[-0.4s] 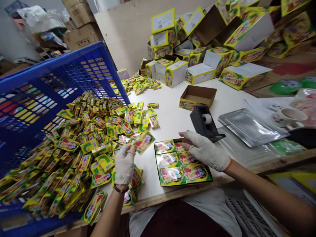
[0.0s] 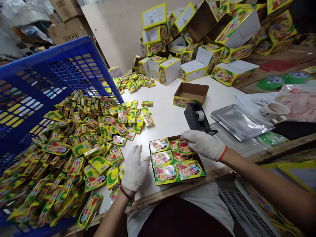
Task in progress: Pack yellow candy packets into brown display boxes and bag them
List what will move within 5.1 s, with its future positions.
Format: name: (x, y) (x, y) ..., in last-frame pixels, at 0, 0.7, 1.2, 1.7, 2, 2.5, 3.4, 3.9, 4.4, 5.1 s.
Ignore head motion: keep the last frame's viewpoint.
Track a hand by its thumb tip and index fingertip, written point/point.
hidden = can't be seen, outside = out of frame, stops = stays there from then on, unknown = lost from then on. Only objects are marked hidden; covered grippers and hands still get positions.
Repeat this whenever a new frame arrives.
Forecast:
yellow candy packet: (185, 147) (177, 146) hidden hidden hidden hidden hidden hidden hidden hidden
yellow candy packet: (114, 155) (124, 145) (178, 144) (176, 142) (175, 143) (175, 143) hidden hidden hidden hidden
yellow candy packet: (129, 177) (129, 177) (129, 177) (129, 177) (129, 177) (130, 177) (179, 156) (176, 143) stops
yellow candy packet: (119, 198) (119, 198) (119, 198) (119, 198) (119, 198) (119, 198) (119, 198) (132, 178) (145, 155) (190, 172)
left hand: (147, 154)/(143, 145) (127, 151)/(118, 140) (163, 157)/(159, 138) (154, 154)/(151, 143) (120, 162)/(115, 153) (134, 186)/(128, 162) (181, 159)/(180, 150) (132, 183)/(135, 170) (145, 156)/(140, 143) (118, 199)/(125, 184)
right hand: (186, 142)/(182, 145) (176, 150)/(171, 146) (182, 139)/(181, 139) (183, 140)/(180, 137) (181, 142)/(180, 140) (183, 149)/(177, 147) (183, 153)/(176, 142) (186, 163)/(189, 168) (185, 154)/(182, 150) (174, 150)/(174, 154)

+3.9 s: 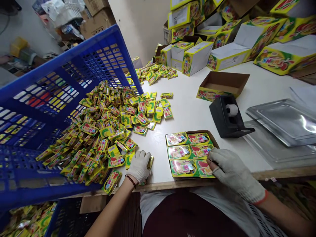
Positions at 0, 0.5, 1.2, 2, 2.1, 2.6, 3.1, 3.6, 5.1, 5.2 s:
yellow display box with candy packets: (193, 155) (193, 155) (193, 155) (193, 155) (193, 155) (193, 155) (198, 157) (200, 160) (189, 158) (189, 158)
clear plastic lid: (286, 121) (286, 121) (286, 121) (286, 121) (286, 121) (286, 121) (286, 121) (286, 121) (286, 121) (293, 116)
yellow candy packet: (148, 163) (165, 143) (213, 167) stops
yellow candy packet: hidden hidden (137, 172) (167, 149) (175, 152) (191, 139) (199, 136) (193, 140) stops
left hand: (147, 168)/(150, 158) (164, 144)/(159, 132) (135, 179)/(141, 168) (164, 141)/(159, 133) (175, 142)/(166, 131) (198, 146)/(190, 130) (183, 135)/(180, 132) (184, 142)/(186, 135) (181, 146)/(184, 137) (182, 146)/(184, 137)
right hand: (208, 159)/(210, 165) (209, 149)/(205, 144) (194, 144)/(194, 149) (187, 143)/(181, 136) (185, 146)/(176, 137) (193, 138)/(181, 126) (202, 125)/(203, 130) (192, 132)/(192, 137) unknown

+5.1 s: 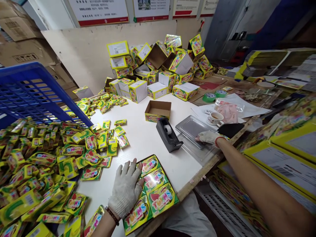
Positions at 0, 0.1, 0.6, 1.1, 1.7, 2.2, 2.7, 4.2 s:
clear plastic lid: (194, 130) (194, 130) (194, 130) (193, 132) (193, 132) (193, 133) (178, 110) (151, 209)
left hand: (139, 178)/(141, 166) (140, 177)/(141, 166) (140, 177)/(140, 166) (140, 177)/(141, 165) (140, 177)/(141, 165) (140, 177)/(141, 165) (126, 165)/(124, 148) (158, 173)/(152, 159)

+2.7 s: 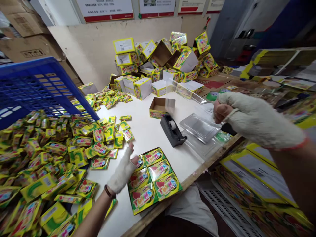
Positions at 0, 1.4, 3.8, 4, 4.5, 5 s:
yellow display box with candy packets: (152, 180) (152, 180) hidden (149, 185) stops
clear plastic lid: (190, 100) (160, 190) hidden (170, 205) (163, 195) (165, 188)
left hand: (134, 155)/(132, 141) (163, 164)/(157, 152) unknown
right hand: (212, 104)/(212, 116) (171, 169)/(168, 155) (160, 164)/(165, 164) (173, 179)/(168, 172) (172, 179)/(168, 174) (172, 181)/(176, 180)

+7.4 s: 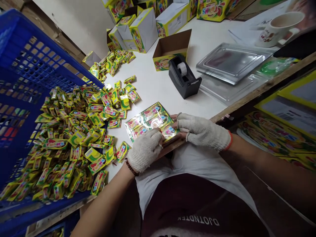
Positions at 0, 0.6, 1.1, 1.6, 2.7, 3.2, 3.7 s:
left hand: (160, 141)/(162, 142) (163, 142)/(167, 142) (167, 148)/(172, 140) (169, 142)/(172, 140) (165, 144)/(172, 142) (161, 114)/(159, 106) (160, 113)/(158, 105)
right hand: (177, 133)/(170, 132) (177, 132)/(174, 136) (185, 136)/(175, 129) (177, 129)/(184, 136) (176, 126)/(178, 126) (175, 125)/(172, 123) (171, 120)/(168, 117)

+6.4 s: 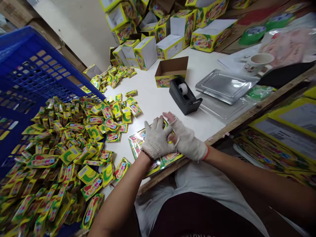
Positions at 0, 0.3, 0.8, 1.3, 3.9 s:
yellow display box with candy packets: (156, 148) (158, 147) (158, 148) (158, 148) (150, 126)
clear plastic lid: (156, 147) (158, 146) (158, 147) (158, 147) (150, 123)
left hand: (175, 140)/(172, 122) (181, 145)/(174, 123) (187, 149)/(172, 130) (187, 149)/(173, 130) (155, 142)/(159, 144)
right hand: (166, 134)/(161, 116) (177, 143)/(184, 144) (197, 91)/(199, 96) (201, 103)/(204, 108) (194, 113)/(200, 120)

